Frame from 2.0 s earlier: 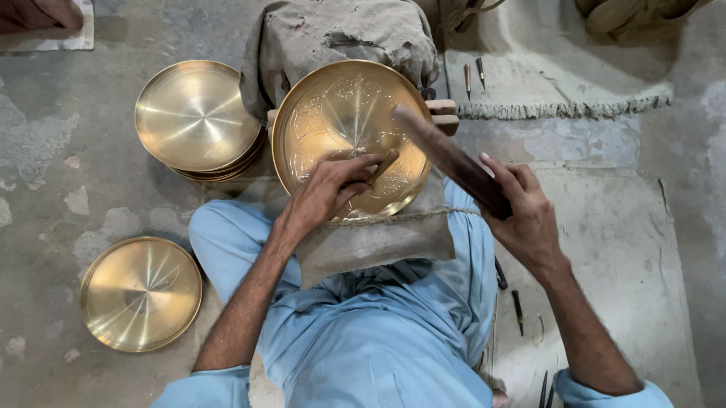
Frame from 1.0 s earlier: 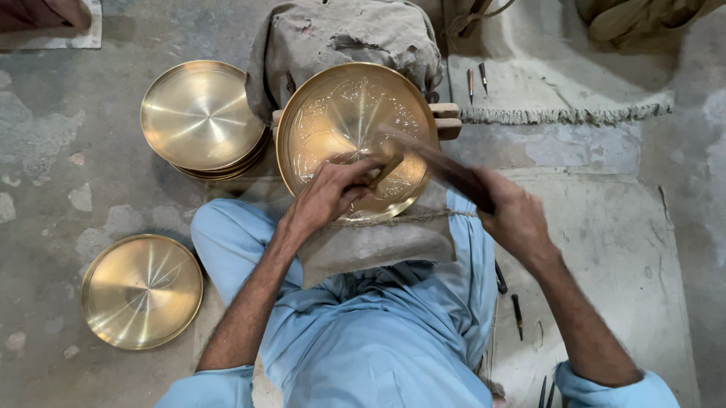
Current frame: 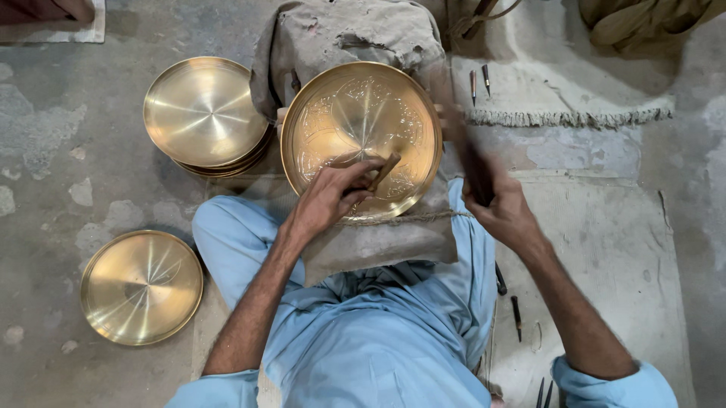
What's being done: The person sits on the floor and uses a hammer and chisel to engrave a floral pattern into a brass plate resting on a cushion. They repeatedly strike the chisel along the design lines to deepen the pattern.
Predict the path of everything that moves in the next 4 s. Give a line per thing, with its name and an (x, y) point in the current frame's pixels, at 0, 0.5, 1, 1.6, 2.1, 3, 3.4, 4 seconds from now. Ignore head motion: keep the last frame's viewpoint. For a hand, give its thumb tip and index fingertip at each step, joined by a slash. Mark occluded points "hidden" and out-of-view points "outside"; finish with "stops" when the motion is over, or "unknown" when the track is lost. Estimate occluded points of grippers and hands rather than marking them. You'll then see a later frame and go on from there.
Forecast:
long wooden mallet stick: (467, 153) (474, 131) (456, 169) (443, 136) (435, 132) (408, 108) (438, 132) (415, 106)
small engraving chisel: (382, 173) (379, 172) (350, 154) (348, 162) stops
left hand: (368, 196)/(382, 161) (368, 198)/(379, 162) (356, 173)/(351, 139) (355, 176)/(347, 141) (356, 177)/(342, 147) stops
right hand: (464, 195)/(469, 165) (466, 186)/(474, 159) (474, 195)/(471, 162) (471, 166)/(456, 118) (462, 152)/(434, 116) (442, 128)/(424, 75) (453, 132)/(412, 109) (450, 139)/(433, 81)

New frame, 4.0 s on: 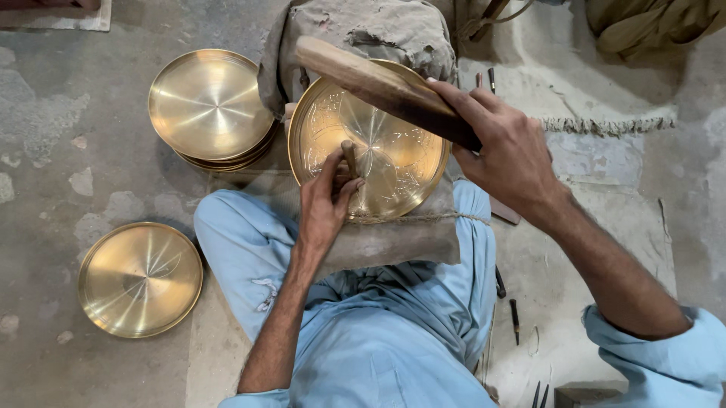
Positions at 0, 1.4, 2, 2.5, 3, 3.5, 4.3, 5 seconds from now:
long wooden mallet stick: (422, 107) (416, 118) (432, 145) (458, 154) (480, 156) (472, 159) (470, 171) (467, 181)
small engraving chisel: (352, 164) (358, 165) (361, 165) (391, 166) (397, 171) stops
left hand: (359, 179)/(348, 147) (359, 184)/(354, 151) (363, 185)/(357, 152) (380, 185)/(392, 151) (380, 188)/(399, 155) (378, 187)/(396, 152) (377, 189)/(395, 154) (372, 192)/(396, 155)
right hand: (456, 140)/(442, 81) (448, 154)/(433, 106) (471, 157)/(442, 130) (473, 187)/(486, 162) (483, 193)/(494, 163) (488, 194)/(496, 165) (491, 191)/(490, 166) (487, 200)/(483, 178)

